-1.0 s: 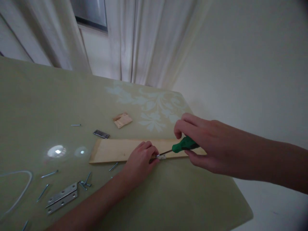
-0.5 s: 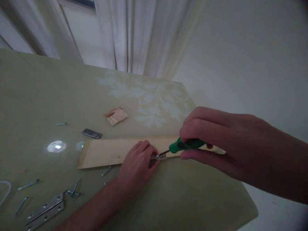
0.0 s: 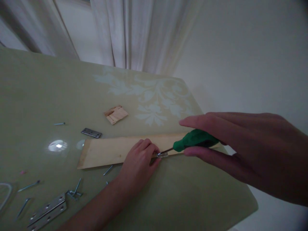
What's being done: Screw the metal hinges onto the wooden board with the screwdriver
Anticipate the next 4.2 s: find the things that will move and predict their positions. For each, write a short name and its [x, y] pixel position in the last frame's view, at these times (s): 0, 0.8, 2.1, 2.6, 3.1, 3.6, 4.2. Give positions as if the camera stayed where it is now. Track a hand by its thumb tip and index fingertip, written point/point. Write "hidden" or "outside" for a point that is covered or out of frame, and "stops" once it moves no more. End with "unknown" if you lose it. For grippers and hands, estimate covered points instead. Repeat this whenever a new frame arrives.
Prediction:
green-handled screwdriver: [188, 142] [188, 145] [189, 150] [189, 142] [184, 151] [185, 151] [222, 159]
right hand: [193, 150]/[188, 134] [189, 155]/[190, 142] [184, 155]/[209, 150] [188, 140]/[197, 133] [184, 155]/[194, 142] [184, 158]/[193, 141] [209, 152]/[226, 149]

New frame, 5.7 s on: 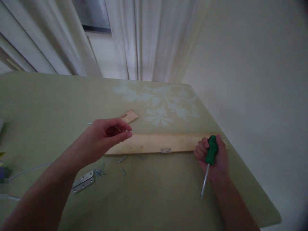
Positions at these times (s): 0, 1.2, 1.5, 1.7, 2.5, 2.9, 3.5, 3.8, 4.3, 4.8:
green-handled screwdriver: [210, 159] [205, 162] [209, 161] [210, 160] [214, 163] [215, 164] [216, 164] [220, 155] [189, 137] [175, 134]
silver screw: [117, 128] hidden hidden hidden [98, 160] stops
silver screw: [122, 159] [128, 158] [130, 158] [137, 155] [161, 139] [163, 143] [163, 148] stops
left hand: [133, 135]/[130, 134] [121, 162]/[124, 163] [129, 159]/[132, 161] [136, 157]/[139, 154] [162, 141]/[163, 140] [163, 146]/[164, 141] [162, 147]/[164, 148] [164, 149]/[166, 149] stops
right hand: [220, 133]/[208, 149] [202, 136]/[203, 149] [207, 136]/[207, 149] [209, 136]/[208, 148] [215, 137]/[210, 149] [216, 137]/[211, 149] [221, 137]/[213, 149] [232, 137]/[223, 145] [183, 125]/[190, 131] [172, 131]/[171, 121]

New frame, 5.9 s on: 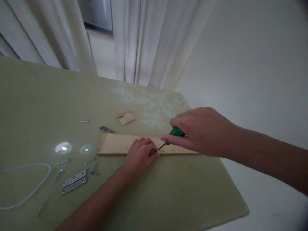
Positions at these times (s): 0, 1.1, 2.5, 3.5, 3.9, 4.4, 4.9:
green-handled screwdriver: [171, 136] [170, 135] [174, 139] [176, 138] [178, 138] [179, 138] [201, 138]
right hand: [167, 137]/[179, 132] [168, 139]/[176, 128] [181, 137]/[181, 125] [177, 136]/[178, 119] [180, 136]/[179, 119] [174, 138]/[181, 119] [209, 129]/[221, 120]

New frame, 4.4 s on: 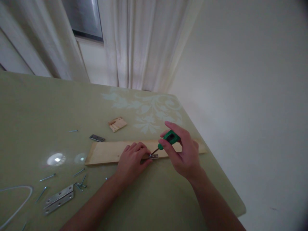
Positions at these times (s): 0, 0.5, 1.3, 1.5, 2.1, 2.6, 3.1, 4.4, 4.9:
green-handled screwdriver: [165, 142] [190, 139] [178, 144] [172, 139] [163, 140] [164, 143] [163, 138] [165, 148] [165, 148]
left hand: [149, 160]/[150, 156] [149, 159]/[150, 156] [149, 155]/[150, 157] [149, 155]/[149, 157] [150, 155]/[151, 156] [151, 153]/[152, 156] [149, 156]/[150, 158] stops
right hand: [162, 142]/[166, 123] [197, 130]/[207, 120] [176, 145]/[189, 127] [171, 147]/[179, 122] [161, 146]/[155, 127] [161, 147]/[154, 131] [162, 141]/[154, 125] [167, 143]/[157, 133] [156, 147]/[157, 143]

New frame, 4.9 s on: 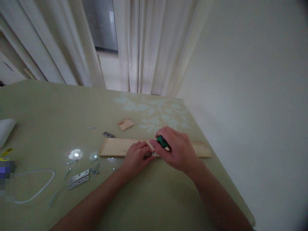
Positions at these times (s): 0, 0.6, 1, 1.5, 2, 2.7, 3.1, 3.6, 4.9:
green-handled screwdriver: [161, 143] [161, 146] [164, 138] [167, 137] [192, 131] [195, 134] [199, 140] [195, 147] [198, 149]
silver screw: [93, 172] [93, 172] [93, 172] [93, 172] [93, 172] [98, 168] [101, 165] [99, 160] [161, 153]
left hand: [152, 155]/[151, 154] [150, 156]/[151, 156] [152, 156]/[151, 156] [154, 153]/[153, 155] [155, 152]/[155, 151] [92, 174]/[96, 172] [99, 168]/[97, 169] [90, 172]/[98, 164] [159, 151]/[161, 154]
right hand: [153, 141]/[154, 139] [161, 145]/[156, 144] [163, 136]/[160, 133] [166, 132]/[170, 132] [194, 119]/[200, 122] [200, 119]/[205, 123] [203, 126]/[206, 130] [205, 134]/[202, 138] [210, 136]/[207, 140]

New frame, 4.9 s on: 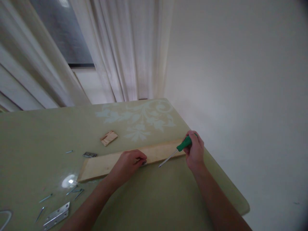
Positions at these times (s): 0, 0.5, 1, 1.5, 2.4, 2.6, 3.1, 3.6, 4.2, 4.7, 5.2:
green-handled screwdriver: [181, 147] [176, 147] [167, 149] [144, 141] [144, 145] [139, 146] [141, 151] [140, 153] [146, 150] [140, 153] [141, 153]
left hand: [144, 159]/[146, 161] [146, 161]/[147, 162] [146, 161]/[146, 159] [146, 161]/[147, 161] [144, 160]/[146, 162] [144, 160]/[146, 161] [144, 159]/[146, 161] [145, 161]/[146, 163] [144, 163]/[144, 164] [144, 163]/[145, 162] [143, 166]/[144, 162]
right hand: [188, 131]/[188, 136] [184, 133]/[185, 135] [173, 137]/[175, 135] [137, 134]/[143, 133] [135, 146]/[142, 146] [138, 144]/[136, 140] [133, 150]/[141, 151] [139, 149]/[130, 141] [137, 149]/[144, 149] [139, 146]/[141, 147] [143, 147]/[137, 148]

